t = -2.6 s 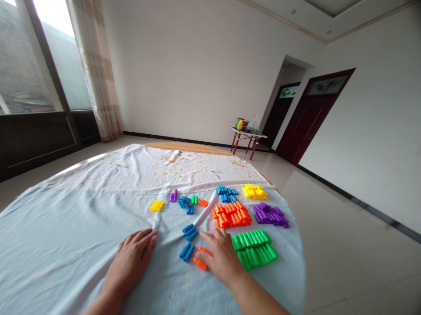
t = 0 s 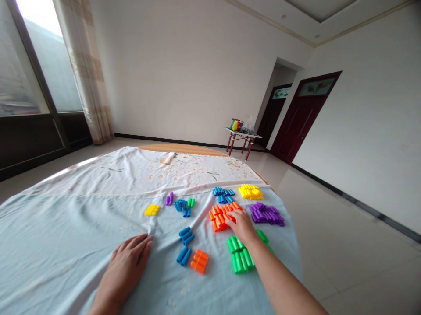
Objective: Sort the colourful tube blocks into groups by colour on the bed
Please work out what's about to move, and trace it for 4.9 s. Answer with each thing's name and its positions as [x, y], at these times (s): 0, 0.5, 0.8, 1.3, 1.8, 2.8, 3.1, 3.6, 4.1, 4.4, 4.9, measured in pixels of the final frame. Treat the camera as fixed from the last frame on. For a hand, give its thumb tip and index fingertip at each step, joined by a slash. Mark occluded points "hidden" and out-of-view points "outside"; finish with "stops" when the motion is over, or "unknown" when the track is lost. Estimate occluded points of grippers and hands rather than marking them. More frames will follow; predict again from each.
orange three-tube block: [200, 261] [200, 261] [199, 261] [199, 262] [197, 263] [197, 266] [201, 255] [226, 206] [224, 208] hidden hidden
left hand: [152, 246]/[155, 238] [152, 246]/[155, 237] [152, 246]/[155, 238] [152, 246]/[155, 237] [150, 244]/[153, 236] [143, 237]/[144, 231] stops
right hand: [229, 220]/[226, 214] [226, 222]/[220, 216] [188, 280]/[191, 253] [198, 277]/[196, 249] [200, 281]/[197, 252] [203, 278]/[196, 256] [207, 265]/[202, 243] [225, 209]/[223, 198] [224, 209]/[220, 199] [195, 238]/[190, 223] [185, 269]/[180, 247]

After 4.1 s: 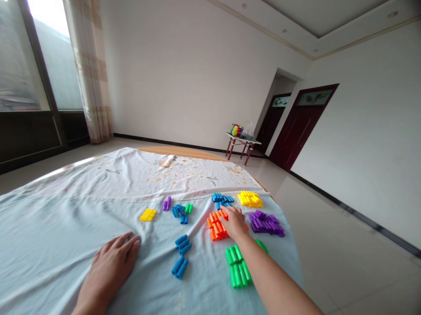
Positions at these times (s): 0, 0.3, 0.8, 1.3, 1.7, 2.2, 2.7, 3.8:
blue two-tube block: [180, 267] [180, 267] [180, 270] [189, 276] stops
right hand: [223, 216]/[220, 206] [193, 248]/[188, 231] [181, 281]/[177, 257] [194, 288]/[183, 265] [206, 258]/[197, 240] [230, 212]/[228, 204] [228, 212]/[226, 207] [191, 274]/[190, 248]

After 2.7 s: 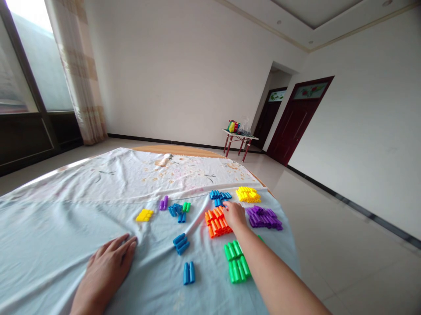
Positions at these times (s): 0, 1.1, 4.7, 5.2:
right hand: [226, 208]/[223, 204] [189, 273]/[187, 247] [229, 195]/[224, 193] [184, 227]/[184, 219]

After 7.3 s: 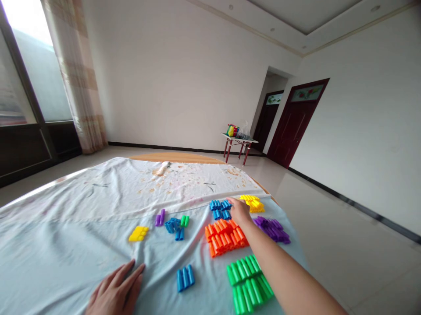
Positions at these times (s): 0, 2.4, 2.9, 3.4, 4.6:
blue tube block: [170, 226] [170, 226] [170, 226] [172, 226] [179, 271]
right hand: [234, 208]/[225, 200] [234, 211]/[235, 210] [208, 217]/[201, 212] [175, 236]/[171, 220] [179, 284]/[177, 264]

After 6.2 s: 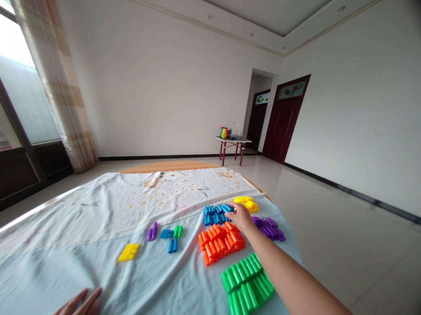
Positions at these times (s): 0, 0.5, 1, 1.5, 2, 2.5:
yellow tube block: [129, 252] [129, 252] [129, 252] [129, 252] [123, 264] [169, 305]
right hand: [228, 214]/[226, 203] [223, 220]/[225, 210] [209, 208]/[205, 205] [141, 260]/[135, 250] [124, 273]/[120, 257] [182, 303]/[160, 292]

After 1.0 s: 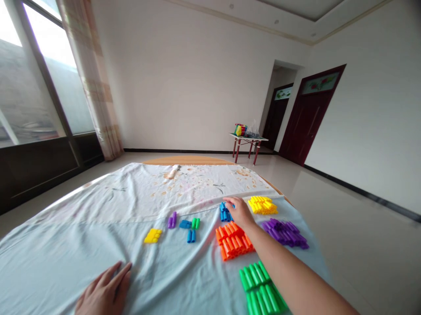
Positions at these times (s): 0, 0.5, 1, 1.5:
yellow tube block: [153, 236] [153, 236] [148, 245] [189, 289]
right hand: [227, 204]/[222, 200] [163, 243]/[158, 234] [149, 253]/[145, 239] [202, 290]/[181, 275]

